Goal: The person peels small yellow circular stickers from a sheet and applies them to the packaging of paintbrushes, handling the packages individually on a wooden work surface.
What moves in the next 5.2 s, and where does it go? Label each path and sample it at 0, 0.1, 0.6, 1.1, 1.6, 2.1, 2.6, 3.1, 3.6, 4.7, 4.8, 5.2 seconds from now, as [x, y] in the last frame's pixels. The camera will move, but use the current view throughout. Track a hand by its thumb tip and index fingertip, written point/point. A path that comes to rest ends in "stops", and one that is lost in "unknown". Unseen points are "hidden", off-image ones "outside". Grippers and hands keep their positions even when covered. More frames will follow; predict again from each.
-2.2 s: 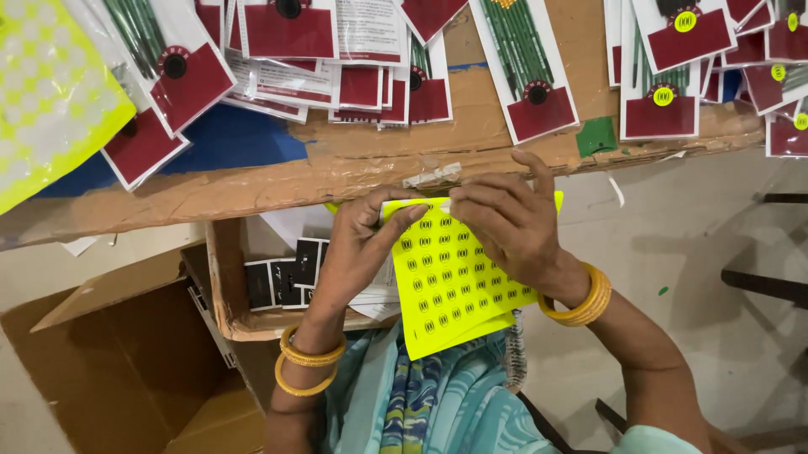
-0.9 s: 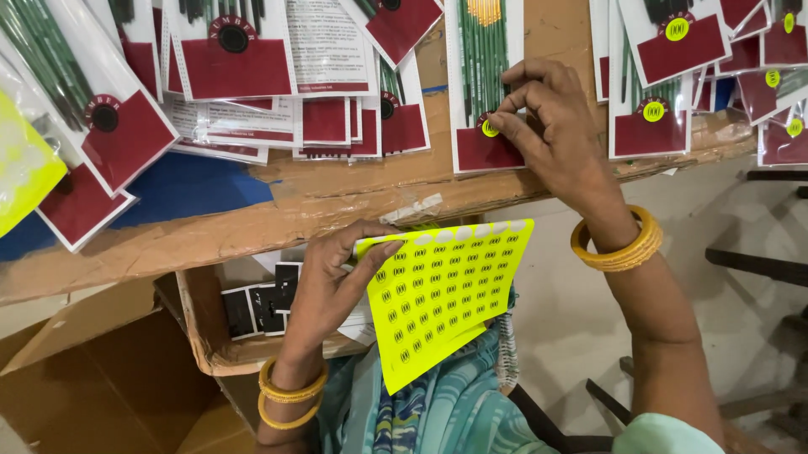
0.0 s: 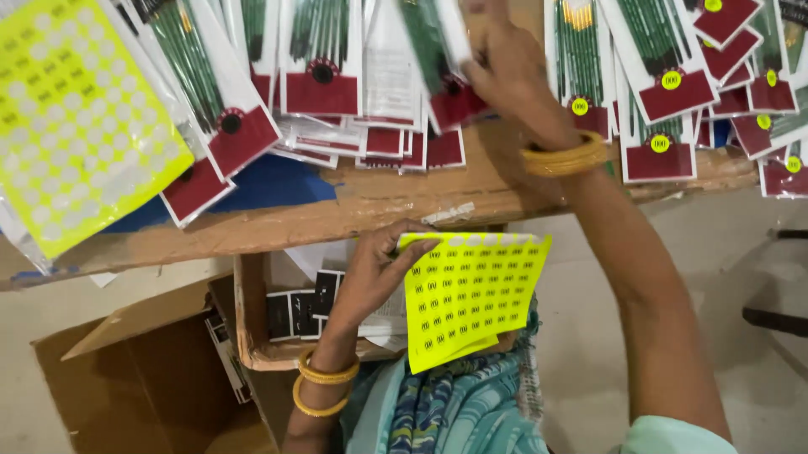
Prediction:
partly used yellow sticker sheet: [471, 294] [472, 295] [466, 302] [476, 296] [475, 290] [474, 293] [464, 295] [465, 295] [480, 316] [469, 327] [468, 325] [486, 299]
pack of green paintbrushes: [439, 53] [476, 78] [515, 103] [515, 103] [515, 100] [513, 93] [673, 82] stops
pack of green paintbrushes: [388, 57] [388, 57] [388, 57] [388, 57] [388, 57] [388, 57] [388, 57] [521, 122] [527, 127] stops
round yellow sticker: hidden hidden hidden [519, 174] [523, 140] [516, 135] [661, 75] stops
left hand: [430, 243]/[434, 242] [429, 242]/[436, 240] [429, 236]/[434, 241] [429, 233]/[432, 239] [429, 232]/[434, 239] [427, 233]/[433, 239] [413, 238]/[419, 245] [411, 241]/[417, 244] [435, 273]/[435, 253] [436, 273]/[442, 267] [436, 272]/[441, 269] [435, 263]/[441, 258]
right hand: [463, 63]/[484, 45] [502, 100]/[509, 65] [450, 244]/[454, 230] [537, 168]/[534, 162] [528, 135]/[531, 135] [518, 126]/[500, 104] [421, 39]/[387, 14] [515, 85]/[522, 91] [467, 265]/[463, 245] [452, 276]/[453, 263] [457, 276]/[456, 271] [566, 182]/[568, 179]

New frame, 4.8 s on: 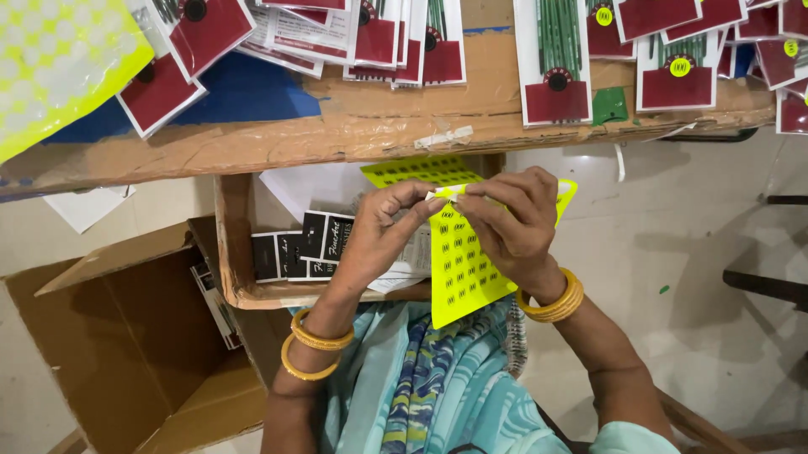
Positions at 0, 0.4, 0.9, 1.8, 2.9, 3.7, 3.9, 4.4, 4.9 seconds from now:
partly used yellow sticker sheet: [470, 262] [491, 235] [528, 211] [515, 230] [510, 211] [487, 262] [490, 261] [464, 244] [454, 235]
pack of green paintbrushes: [552, 45] [552, 45] [543, 23] [547, 11] [538, 10] [534, 60] stops
round yellow sticker: hidden hidden hidden [576, 188] [532, 55] [534, 65] stops
left hand: [438, 205]/[443, 203] [438, 194]/[444, 190] [490, 172]/[495, 161] [486, 164]/[490, 159] [484, 170]/[487, 158] [442, 196]/[449, 189] [436, 202]/[441, 194] [342, 203]/[349, 187] [396, 246]/[377, 196]
right hand: [462, 208]/[463, 201] [594, 106]/[596, 103] [557, 86]/[554, 97] [538, 181]/[546, 173] [536, 59]/[546, 59] [570, 219]/[571, 197] [552, 235]/[593, 194] [519, 232]/[527, 241] [510, 217]/[521, 177]

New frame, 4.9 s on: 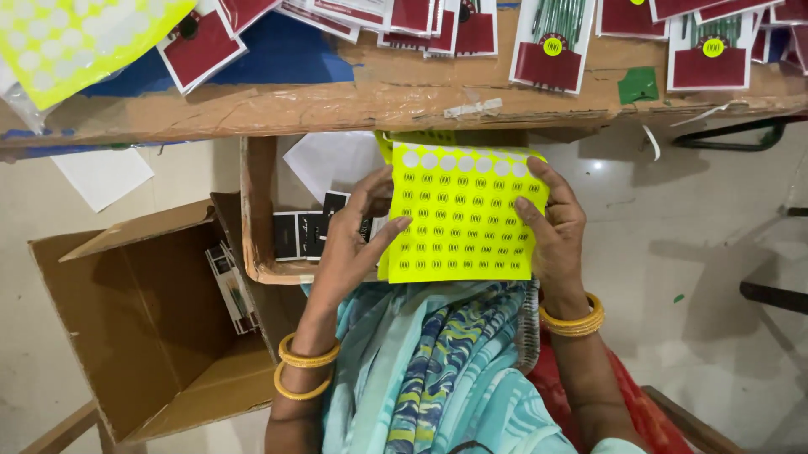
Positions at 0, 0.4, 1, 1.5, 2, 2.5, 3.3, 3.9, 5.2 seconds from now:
partly used yellow sticker sheet: [463, 214] [468, 223] [478, 226] [485, 230] [487, 229] [493, 225] [481, 226] [479, 237] [615, 234]
full yellow sticker sheet: [419, 137] [419, 137] [419, 137] [419, 137] [419, 137] [419, 137] [419, 137] [419, 137] [414, 184]
left hand: [405, 220]/[390, 170] [392, 220]/[387, 179] [412, 234]/[427, 213] [431, 265]/[431, 205] [427, 263]/[425, 211] [426, 258]/[430, 207] [420, 221]/[422, 215] [418, 223]/[422, 216] [400, 217]/[401, 206]
right hand: [520, 202]/[533, 163] [511, 213]/[527, 160] [521, 209]/[532, 171] [522, 193]/[522, 162] [512, 187]/[501, 163] [519, 181]/[508, 156] [527, 198]/[528, 173] [525, 216]/[529, 191] [686, 230]/[708, 195]

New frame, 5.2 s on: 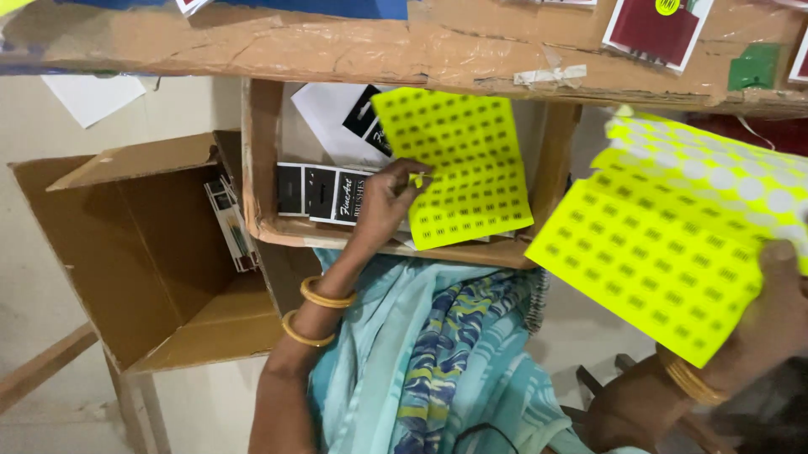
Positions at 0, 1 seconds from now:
left hand: [421, 189]/[423, 175] [408, 177]/[410, 157]
right hand: [758, 248]/[795, 212] [747, 229]/[778, 214]

